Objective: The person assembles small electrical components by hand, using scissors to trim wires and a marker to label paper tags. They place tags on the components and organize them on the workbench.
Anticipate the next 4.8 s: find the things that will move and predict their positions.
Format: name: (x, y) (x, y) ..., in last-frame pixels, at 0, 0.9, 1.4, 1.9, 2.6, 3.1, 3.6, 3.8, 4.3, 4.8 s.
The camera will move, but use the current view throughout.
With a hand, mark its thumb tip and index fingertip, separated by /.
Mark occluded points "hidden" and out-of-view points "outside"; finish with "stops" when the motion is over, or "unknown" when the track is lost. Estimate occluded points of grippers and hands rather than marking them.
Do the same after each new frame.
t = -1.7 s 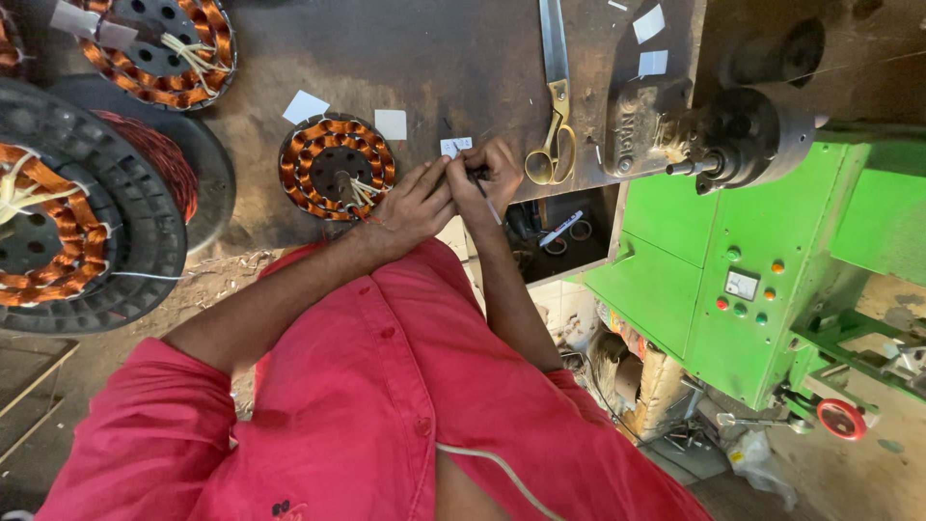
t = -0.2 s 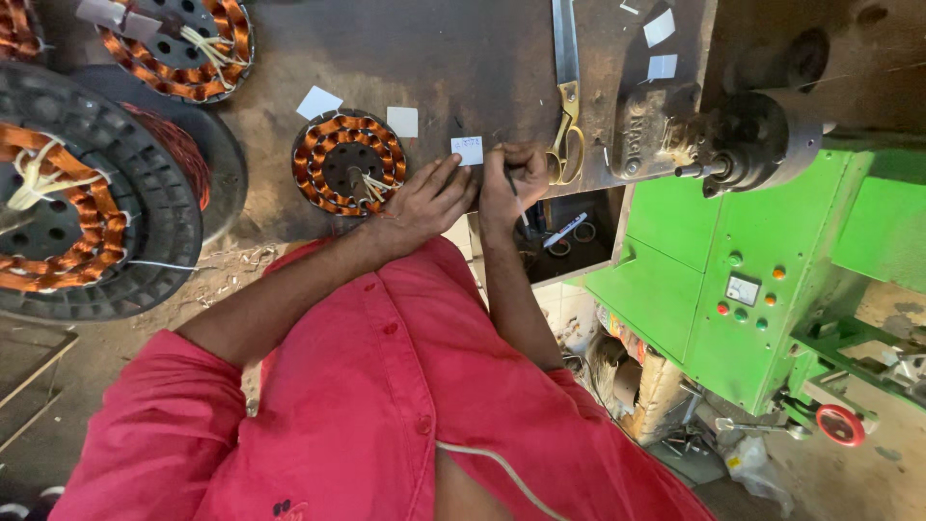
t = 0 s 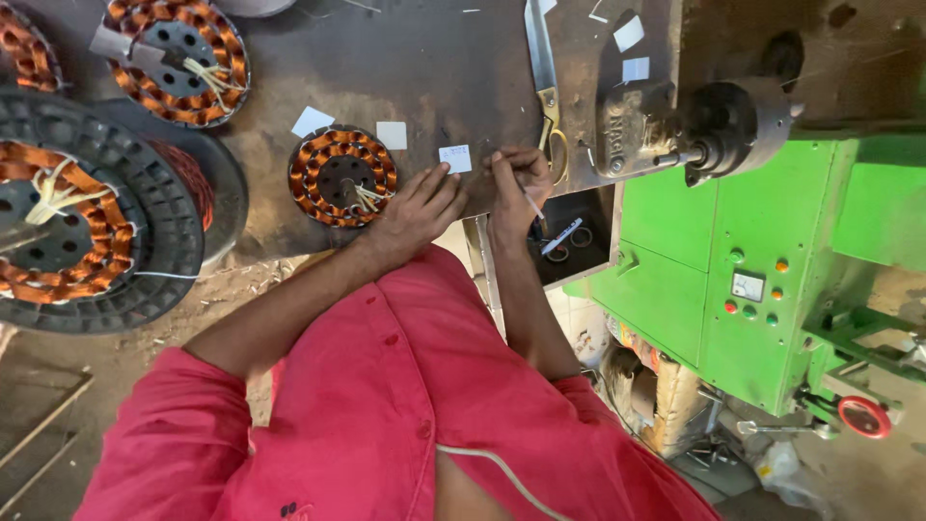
small white paper tag with writing: (454, 158) (460, 156) (457, 157) (458, 158) (407, 193) (254, 352) (201, 495) outside outside outside
thin marker pen: (524, 191) (477, 217) (478, 218) (479, 222) (501, 217) (292, 309) (218, 387) (216, 454) outside (257, 504)
left hand: (441, 217)/(461, 187) (448, 154)/(454, 137) (446, 157)/(455, 136) (450, 163)/(455, 141) (417, 207)/(401, 178) (265, 363)/(249, 335) (211, 500)/(201, 477) outside outside outside
right hand: (497, 156)/(506, 165) (467, 185)/(484, 199) (469, 184)/(484, 199) (471, 186)/(486, 199) (443, 208)/(454, 213) (189, 376)/(182, 372) (192, 493)/(180, 497) outside outside outside

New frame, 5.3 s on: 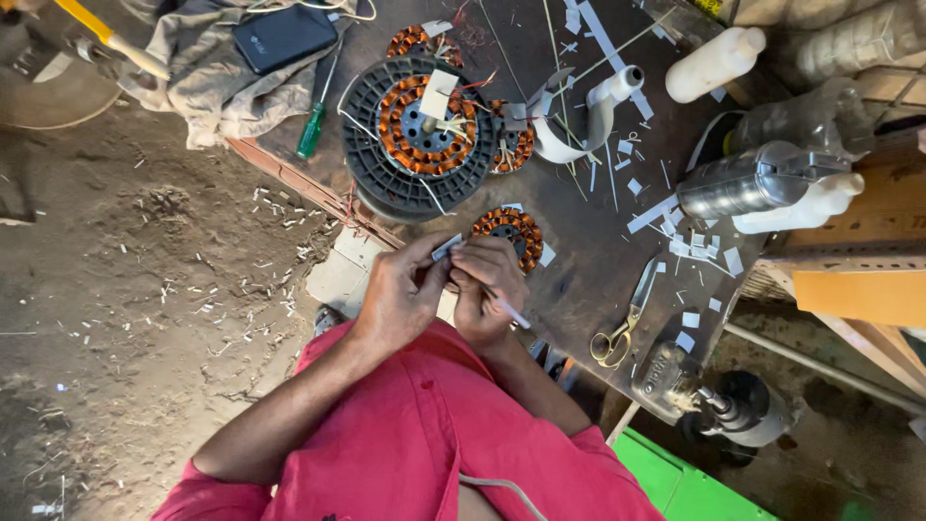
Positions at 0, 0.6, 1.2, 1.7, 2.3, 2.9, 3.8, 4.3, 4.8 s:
small white paper tag with writing: (446, 247) (459, 223) (484, 200) (505, 204) (515, 215) (521, 228) (518, 242) (530, 245) hidden
thin marker pen: (505, 305) (570, 223) (574, 239) stops
left hand: (443, 259)/(454, 233) (458, 228)/(463, 217) (475, 203)/(487, 183) (494, 211)/(510, 194) (507, 219)/(520, 199) (523, 251)/(536, 211) (515, 245)/(540, 237) (532, 242)/(540, 232) (527, 238)/(538, 228)
right hand: (457, 262)/(460, 260) (569, 235)/(578, 219) (492, 233)/(491, 230) (499, 226)/(495, 225) (504, 232)/(513, 222) (508, 236)/(517, 232) (519, 239)/(521, 235) (532, 256)/(538, 249) (539, 257)/(547, 243)

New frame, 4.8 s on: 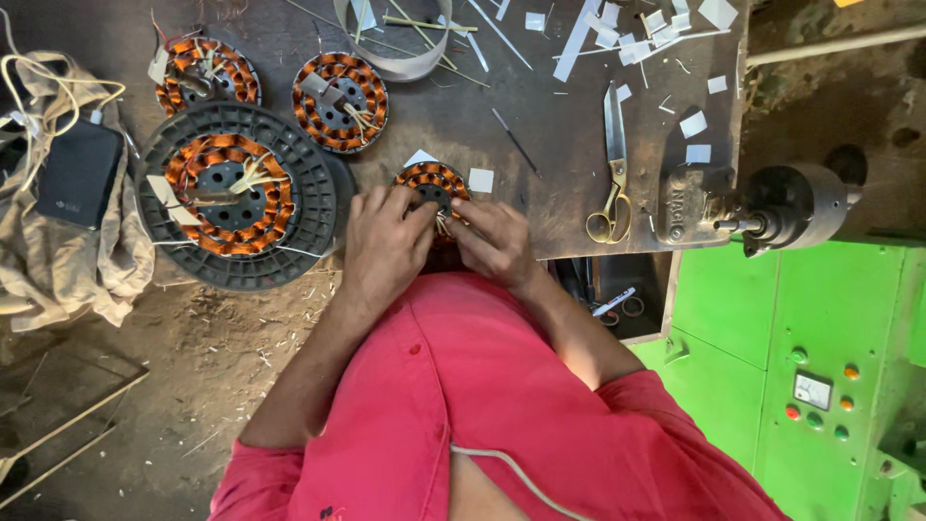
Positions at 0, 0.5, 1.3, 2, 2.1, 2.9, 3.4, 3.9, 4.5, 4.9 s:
left hand: (429, 225)/(433, 206) (439, 228)/(443, 210) (427, 236)/(432, 223) (422, 236)/(426, 224) (424, 237)/(429, 226) (422, 238)/(425, 227) (423, 239)/(426, 229) (424, 237)/(430, 225) stops
right hand: (458, 231)/(451, 219) (461, 220)/(460, 213) (456, 227)/(452, 220) (450, 222)/(455, 213) (453, 212)/(452, 215) (448, 227)/(447, 218) (454, 232)/(452, 221) (456, 233)/(455, 220) (464, 222)/(465, 219) (460, 230)/(462, 219)

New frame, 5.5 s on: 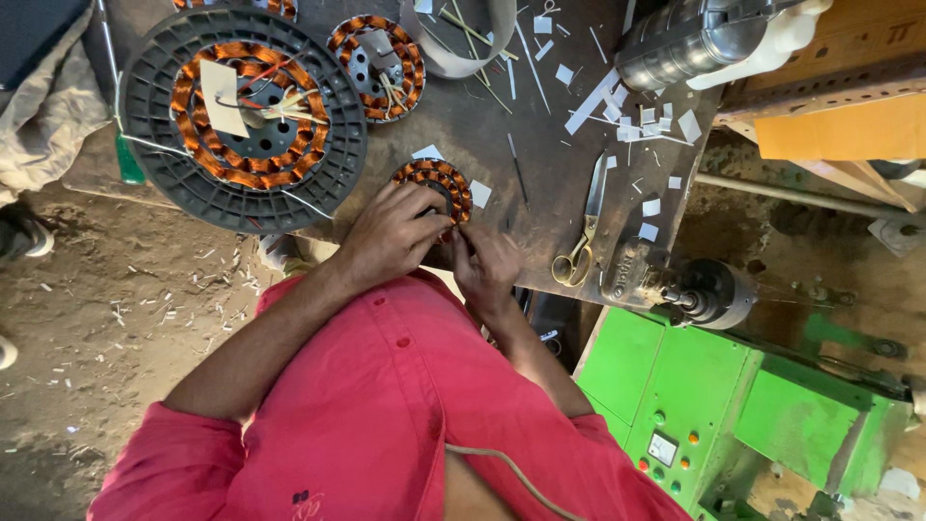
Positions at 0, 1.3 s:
left hand: (439, 234)/(444, 223) (440, 261)/(452, 217)
right hand: (461, 234)/(461, 229) (493, 257)/(470, 257)

